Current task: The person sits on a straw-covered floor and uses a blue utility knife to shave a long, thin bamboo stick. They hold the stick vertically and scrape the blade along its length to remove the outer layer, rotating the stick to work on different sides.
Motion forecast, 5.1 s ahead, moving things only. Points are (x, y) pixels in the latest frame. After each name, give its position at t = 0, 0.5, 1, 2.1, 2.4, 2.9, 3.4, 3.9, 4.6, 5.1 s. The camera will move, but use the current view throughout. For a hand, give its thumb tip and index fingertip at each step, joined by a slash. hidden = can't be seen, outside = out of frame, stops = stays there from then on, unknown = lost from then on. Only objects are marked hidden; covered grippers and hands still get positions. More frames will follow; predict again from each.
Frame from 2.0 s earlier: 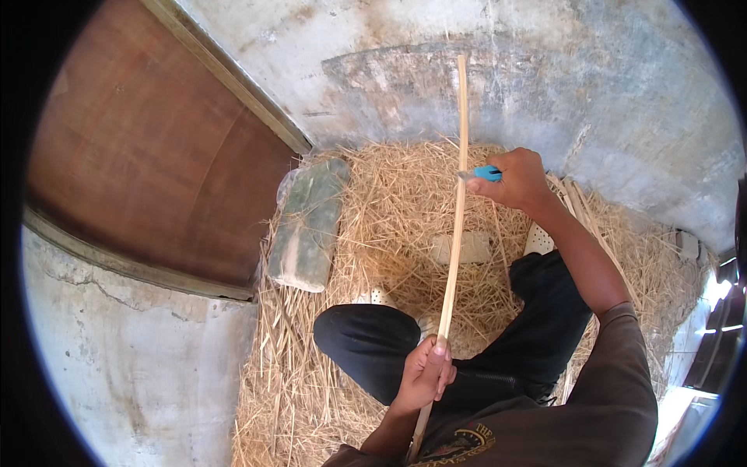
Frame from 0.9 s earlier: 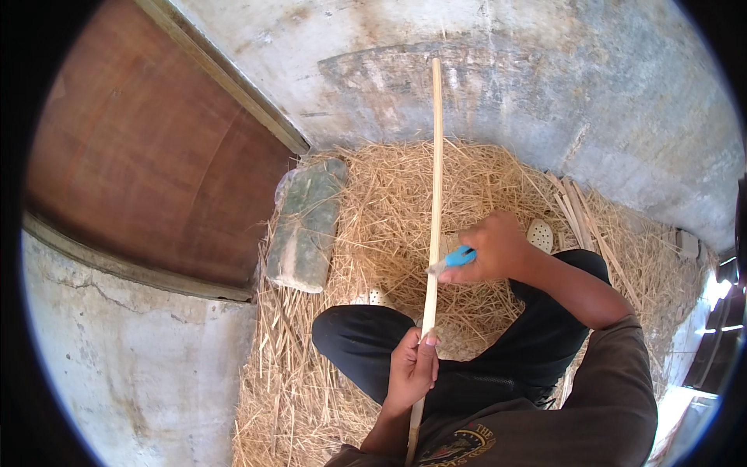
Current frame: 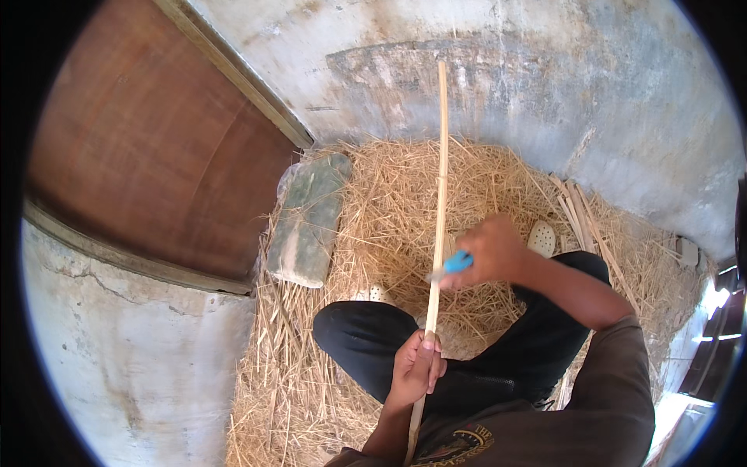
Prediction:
long thin bamboo stick: (438, 263) (438, 266) (469, 267) (440, 257) (443, 253) (450, 256) (453, 246) (451, 245) (443, 254) (445, 254)
blue utility knife: (458, 264) (462, 241) (510, 119) (469, 252) (480, 216) (492, 190) (472, 253) (467, 256) (462, 262) (467, 248)
left hand: (428, 340)/(439, 350) (431, 344)/(441, 354) (446, 360)/(453, 369) (426, 335)/(440, 345) (429, 335)/(443, 345) (435, 341)/(446, 352) (442, 339)/(446, 351) (440, 341)/(447, 351) (437, 344)/(440, 353) (436, 348)/(441, 358)
right hand: (444, 279)/(479, 254) (448, 253)/(484, 232) (489, 120)/(520, 133) (454, 274)/(489, 247) (456, 249)/(494, 228) (468, 213)/(504, 207) (460, 268)/(492, 238) (455, 270)/(483, 243) (450, 288)/(480, 256) (452, 275)/(485, 244)

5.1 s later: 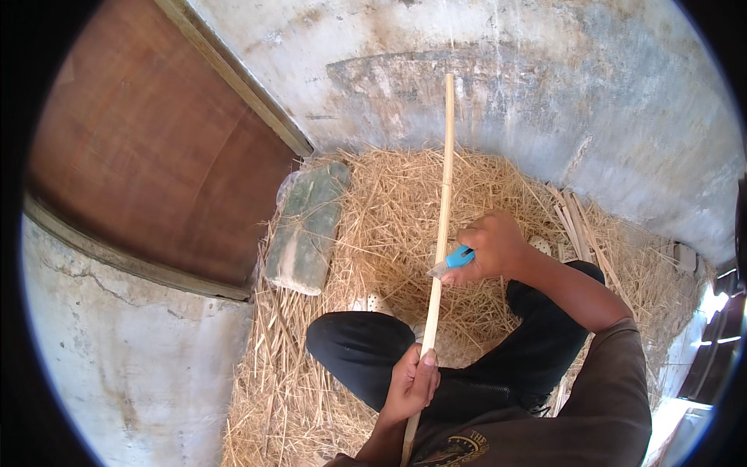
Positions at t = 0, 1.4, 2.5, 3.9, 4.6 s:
long thin bamboo stick: (439, 264) (422, 273) (430, 283) (464, 269) (451, 253)
blue utility knife: (460, 258) (472, 257) (450, 264) (523, 137) (493, 157)
left hand: (429, 355)/(434, 366) (419, 344)/(426, 355) (429, 359)/(432, 367) (443, 373)/(443, 385) (437, 314)/(435, 324)
right hand: (445, 285)/(479, 255) (458, 269)/(493, 253) (437, 273)/(475, 254) (499, 128)/(521, 154) (470, 159)/(476, 172)

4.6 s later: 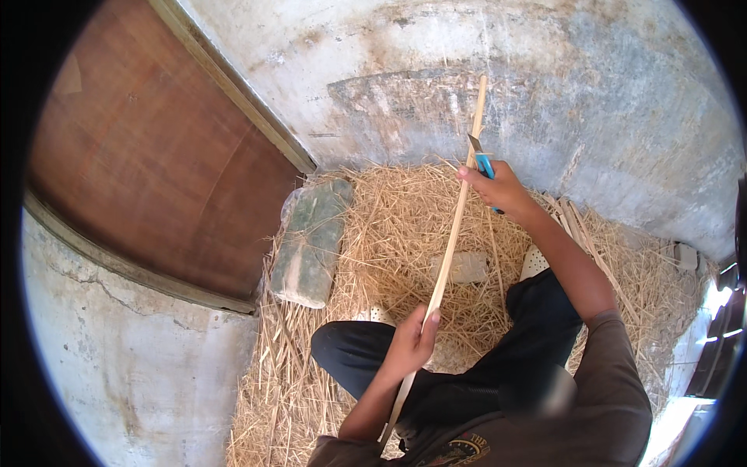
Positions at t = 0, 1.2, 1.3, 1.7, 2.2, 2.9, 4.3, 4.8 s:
long thin bamboo stick: (447, 259) (423, 250) (424, 250) (428, 242) (436, 248) (434, 280) (450, 278) (469, 284)
blue utility knife: (484, 167) (491, 229) (497, 232) (456, 218) (461, 202) (452, 215) (500, 146) (520, 122)
left hand: (435, 317)/(434, 327) (419, 239)/(442, 244) (417, 239)/(440, 243) (423, 245)/(444, 249) (440, 287)/(445, 271) (440, 364)/(442, 345) (441, 366)/(450, 349) (453, 373)/(464, 355)
right hand: (462, 170)/(469, 182) (491, 253)/(499, 225) (493, 251)/(500, 227) (442, 229)/(476, 222) (441, 222)/(479, 216) (431, 240)/(469, 231) (488, 133)/(499, 160) (501, 112)/(499, 114)

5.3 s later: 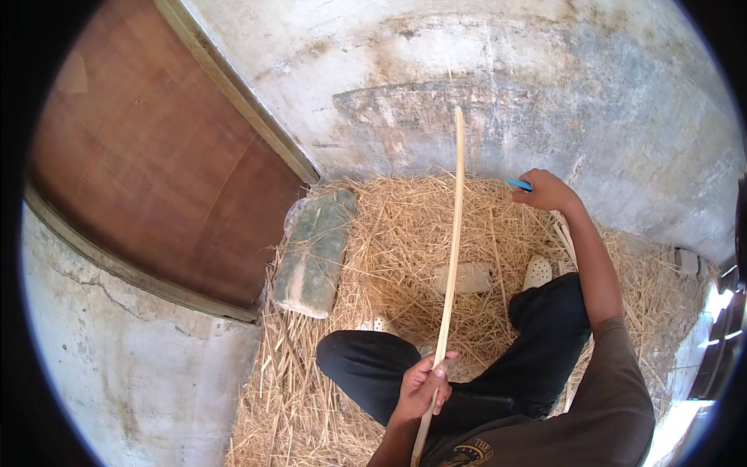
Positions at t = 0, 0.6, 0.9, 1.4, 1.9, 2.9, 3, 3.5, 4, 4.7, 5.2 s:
long thin bamboo stick: (451, 287) (437, 288) (432, 291) (430, 293) (443, 295) (434, 290) (438, 289) (441, 298) (446, 293) (506, 291) (440, 288)
blue utility knife: (521, 184) (461, 262) (453, 266) (453, 262) (466, 230) (466, 275) (459, 288) (461, 246) (463, 257) (463, 240) (462, 227)
left hand: (439, 366)/(455, 353) (432, 353)/(445, 341) (432, 360)/(440, 348) (433, 364)/(439, 352) (441, 377)/(447, 363) (433, 358)/(435, 339) (435, 357)/(435, 336) (443, 368)/(434, 345) (446, 370)/(439, 346) (466, 395)/(465, 370) (435, 323)/(443, 305)
right hand: (511, 203)/(529, 199) (444, 291)/(480, 268) (437, 291)/(476, 267) (436, 283)/(472, 259) (448, 242)/(484, 230) (455, 286)/(487, 271) (448, 306)/(481, 283) (441, 270)/(476, 259) (445, 272)/(482, 258) (507, 109)/(524, 140) (442, 235)/(457, 244)

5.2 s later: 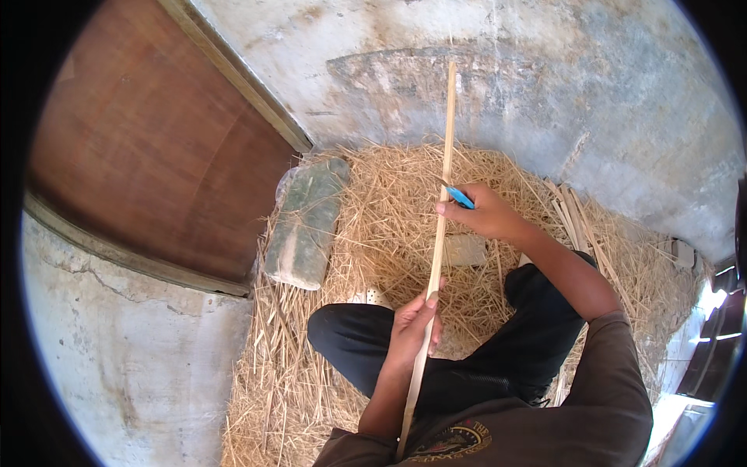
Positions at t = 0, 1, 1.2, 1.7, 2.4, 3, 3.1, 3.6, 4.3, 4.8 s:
long thin bamboo stick: (437, 262) (420, 212) (419, 179) (404, 252) (421, 254) (418, 260) (416, 258) (418, 261) stops
blue utility knife: (461, 197) (487, 159) (456, 195) (487, 184) (443, 258) (438, 245) (435, 268) (441, 239) (449, 242) (442, 233)
left hand: (430, 298)/(438, 279) (434, 275)/(445, 275) (455, 244)/(458, 235) (370, 290)/(349, 264) (412, 288)/(431, 294) (423, 310)/(425, 301) (422, 310)/(424, 301) (426, 315)/(426, 311) (425, 316)/(425, 306) (425, 326)/(422, 314)
right hand: (440, 205)/(455, 215) (458, 166)/(454, 172) (431, 213)/(436, 209) (495, 188)/(479, 176) (431, 278)/(466, 259) (424, 274)/(461, 251) (424, 281)/(460, 255) (432, 264)/(463, 232) (428, 254)/(465, 254) (431, 254)/(466, 229)

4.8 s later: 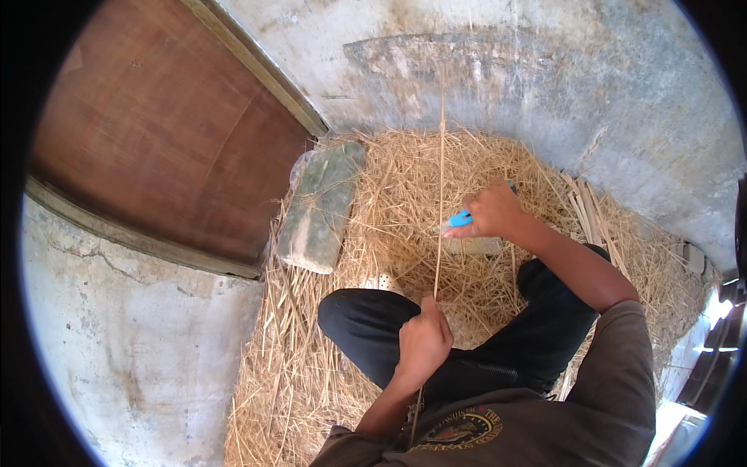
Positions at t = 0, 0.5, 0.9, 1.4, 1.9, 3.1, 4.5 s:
long thin bamboo stick: (439, 251) (443, 250) (443, 250) (448, 254) (450, 255) (458, 255) (452, 253)
blue utility knife: (461, 218) (467, 218) (463, 221) (471, 214) (472, 202) (480, 193) (477, 200)
left hand: (440, 313)/(437, 300) (440, 313)/(436, 306) (439, 317)/(439, 302) (444, 320)/(440, 304) (446, 317)/(444, 303) (448, 327)/(447, 308) (439, 327)/(440, 309)
right hand: (449, 239)/(485, 216) (452, 236)/(488, 220) (453, 227)/(484, 241) (457, 227)/(490, 223) (461, 215)/(487, 205) (471, 203)/(493, 200) (469, 204)/(496, 213)

